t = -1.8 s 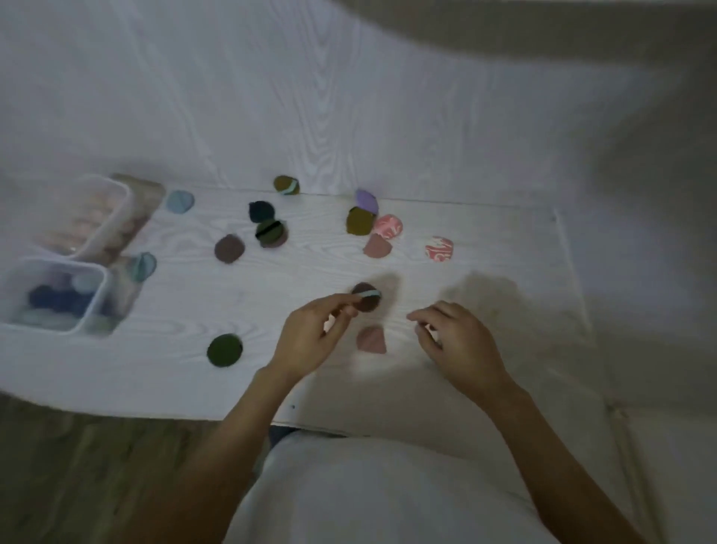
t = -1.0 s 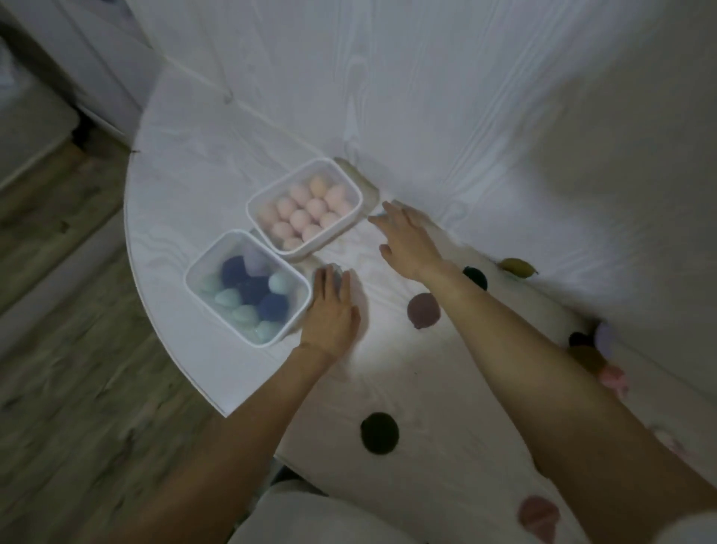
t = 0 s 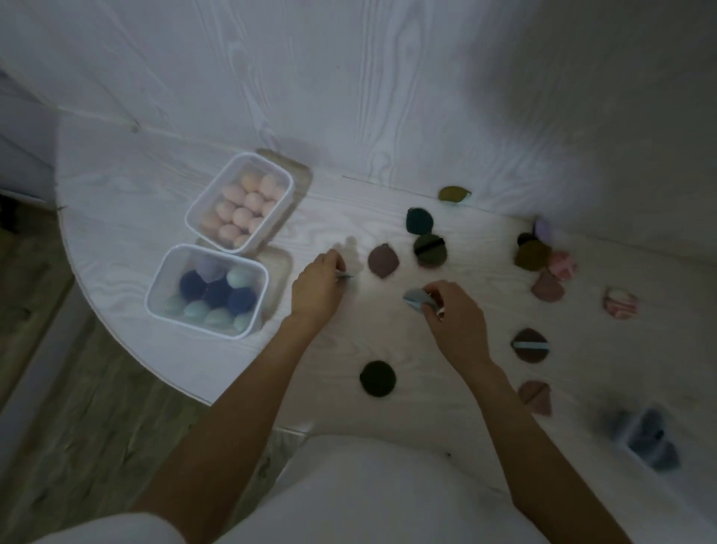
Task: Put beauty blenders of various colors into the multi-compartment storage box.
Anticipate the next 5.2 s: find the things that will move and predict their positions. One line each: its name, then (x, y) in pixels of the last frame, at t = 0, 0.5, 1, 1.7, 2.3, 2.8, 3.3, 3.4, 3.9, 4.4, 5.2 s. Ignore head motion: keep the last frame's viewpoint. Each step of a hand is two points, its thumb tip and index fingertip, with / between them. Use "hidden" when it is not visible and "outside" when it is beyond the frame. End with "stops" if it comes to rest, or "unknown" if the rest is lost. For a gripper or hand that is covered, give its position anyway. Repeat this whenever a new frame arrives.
light blue round puff: (344, 276) (597, 404) (688, 466) (676, 460) (671, 457) hidden hidden hidden hidden hidden hidden
light blue round puff: (419, 298) (646, 442) outside (712, 480) (709, 479) (662, 439) (632, 440) (639, 440) (641, 442) (641, 434) hidden
left hand: (344, 273)/(337, 267) (595, 415)/(604, 383) (674, 449)/(697, 460) (676, 474)/(688, 443) (672, 464)/(668, 449) (686, 467)/(663, 445) (676, 465)/(665, 444) (675, 464)/(668, 436) (678, 465)/(661, 434) (674, 459)/(657, 430) (422, 380)/(416, 356)
right hand: (425, 303)/(427, 294) (672, 465)/(694, 449) outside outside outside (711, 455)/(716, 449) (676, 458)/(685, 440) (682, 465)/(694, 455) (675, 466)/(685, 452) (665, 457)/(692, 450) (538, 359)/(530, 333)

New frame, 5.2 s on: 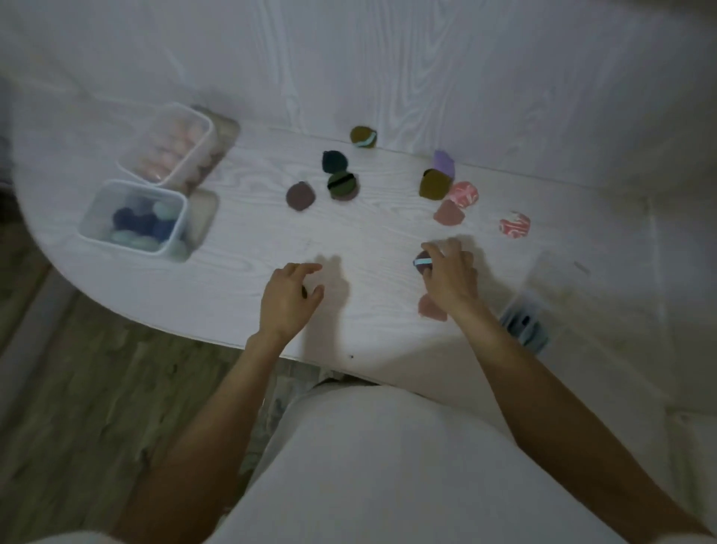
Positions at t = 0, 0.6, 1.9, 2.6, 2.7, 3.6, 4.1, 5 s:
brown puff with blue strap: (425, 262) (402, 251) (600, 357) (548, 351) (546, 349) (540, 349) (570, 352) (570, 352)
mauve-brown puff: (300, 196) (302, 199) (559, 363) hidden hidden hidden hidden hidden
green puff with black strap: (342, 185) (342, 185) (342, 185) (342, 185) (342, 185) (342, 185) (342, 185) (382, 215)
taupe-brown puff: (350, 195) (350, 195) (350, 195) (350, 195) (350, 195) (350, 195) (350, 195) (386, 229)
left hand: (319, 286)/(316, 267) (295, 201)/(289, 192) (566, 354)/(570, 350) (550, 352)/(547, 333) (549, 354)/(547, 332) (546, 346)/(550, 330) (359, 230)/(359, 222) (356, 202)/(357, 188)
right hand: (430, 269)/(424, 248) (396, 252)/(399, 236) (600, 366)/(621, 346) (560, 349)/(559, 345) (554, 355)/(564, 345) (554, 357)/(560, 359) (428, 249)/(421, 241) (385, 226)/(399, 194)

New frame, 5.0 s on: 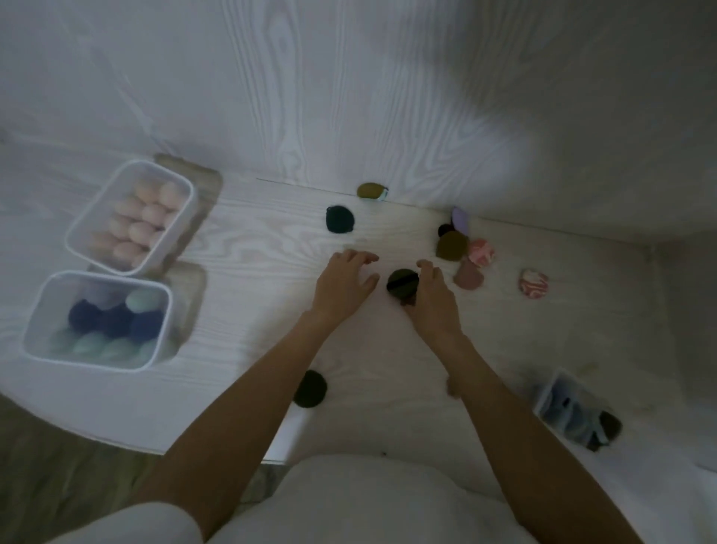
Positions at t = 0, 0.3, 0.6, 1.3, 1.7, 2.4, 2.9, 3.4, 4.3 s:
green puff with black strap: (402, 284) (426, 303) (433, 309) stops
taupe-brown puff: (408, 298) (466, 336) (597, 413) (658, 465) (614, 437) (595, 438) (597, 446) hidden hidden
pink marbled puff: (481, 251) (481, 251) (481, 251) (481, 251) (481, 251) (481, 251) (481, 251) (481, 251) (497, 255)
red and white swirl puff: (533, 284) (533, 284) (533, 284) (533, 284) (533, 284) (533, 284) (533, 284) (533, 284) (538, 305)
left hand: (375, 274)/(373, 255) (422, 336)/(434, 311) (540, 395)/(543, 379) (607, 445)/(600, 433) (600, 448)/(590, 436) (591, 453)/(590, 427) (607, 445)/(594, 427) (555, 387)/(554, 374) (484, 271)/(503, 244)
right hand: (407, 297)/(420, 261) (470, 349)/(463, 333) (614, 417)/(604, 419) (673, 473)/(676, 467) (624, 435)/(631, 429) (621, 438)/(621, 429) (616, 446)/(610, 446) (616, 404)/(605, 387) (539, 307)/(539, 288)

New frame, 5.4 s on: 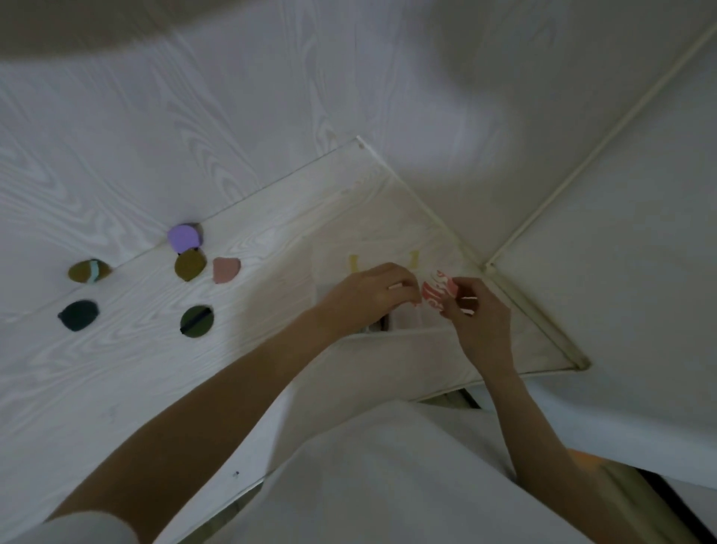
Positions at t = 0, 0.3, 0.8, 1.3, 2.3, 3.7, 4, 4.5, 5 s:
pink marbled puff: (412, 298) (408, 299) (401, 301) (381, 303) stops
red and white swirl puff: (438, 289) (429, 294) (409, 303) (396, 303) (384, 304) (385, 301) (361, 290) stops
dusty pink teardrop puff with strap: hidden hidden hidden (288, 355) (373, 283) (371, 303) (348, 295) stops
clear multi-compartment storage box: (392, 305) (392, 305) (392, 305) (392, 305) (392, 305) (374, 301) (346, 296) (342, 295) (340, 295)
left hand: (405, 288)/(413, 296) (388, 315)/(393, 321) (391, 314)/(389, 313) (289, 323)/(294, 306) (378, 271)/(384, 271) (375, 328)/(374, 279) (326, 300)/(316, 267) (228, 273)/(222, 260) (227, 262)/(217, 265)
right hand: (444, 293)/(445, 282) (433, 298)/(437, 285) (405, 300)/(416, 306) (389, 314)/(400, 308) (394, 327)/(388, 298) (398, 326)/(392, 306) (371, 311)/(371, 286) (350, 312)/(368, 291) (352, 302)/(363, 290)

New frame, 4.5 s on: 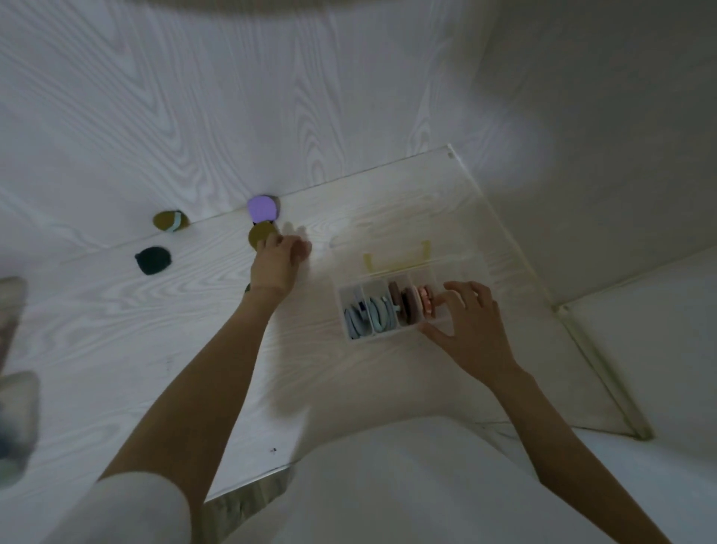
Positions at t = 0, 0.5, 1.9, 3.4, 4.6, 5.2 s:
green puff with black strap: (248, 290) (248, 290) (248, 290) (248, 290) (361, 304) (494, 292)
dusty pink teardrop puff: (300, 249) (299, 245) (432, 299) (421, 308) stops
dark green round puff: (175, 423) (175, 423) (175, 423) (175, 423) (276, 330) (451, 302)
left hand: (298, 253)/(294, 239) (305, 243)/(296, 245) (431, 313)/(423, 295) (413, 296)/(412, 278) (271, 333)/(274, 314) (441, 287)/(456, 288)
right hand: (420, 323)/(439, 306) (427, 314)/(435, 303) (433, 303)/(445, 314) (440, 301)/(435, 292) (344, 313)/(351, 285) (501, 299)/(508, 283)

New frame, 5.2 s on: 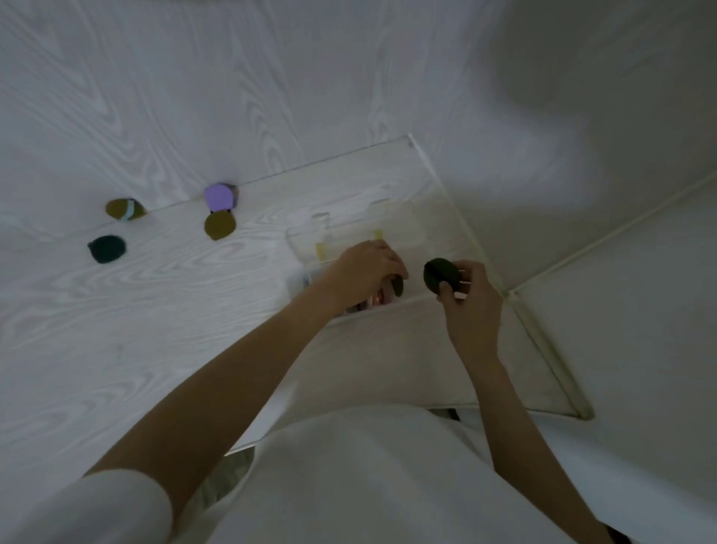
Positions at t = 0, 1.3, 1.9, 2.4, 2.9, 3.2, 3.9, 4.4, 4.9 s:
green puff with black strap: (441, 276) (400, 286) hidden hidden hidden hidden hidden hidden hidden
dark teal puff: (106, 249) (106, 249) (109, 248) (125, 254) (343, 296) (401, 286) (394, 288) hidden hidden
black puff: hidden hidden hidden (195, 221) (355, 285) (443, 284) (400, 289) (389, 280) hidden
left hand: (389, 272)/(404, 272) (318, 264)/(326, 258) (98, 257)/(74, 241) (103, 258)/(94, 249) (330, 284)/(329, 253) (405, 310)/(406, 268) (391, 309)/(392, 277) (310, 264)/(315, 252) (135, 245)/(109, 229)
right hand: (444, 281)/(450, 265) (394, 278)/(390, 275) (173, 242)/(159, 230) (199, 241)/(188, 225) (359, 286)/(360, 272) (451, 288)/(453, 277) (403, 287)/(408, 289) (378, 267)/(376, 257) (238, 229)/(204, 215)

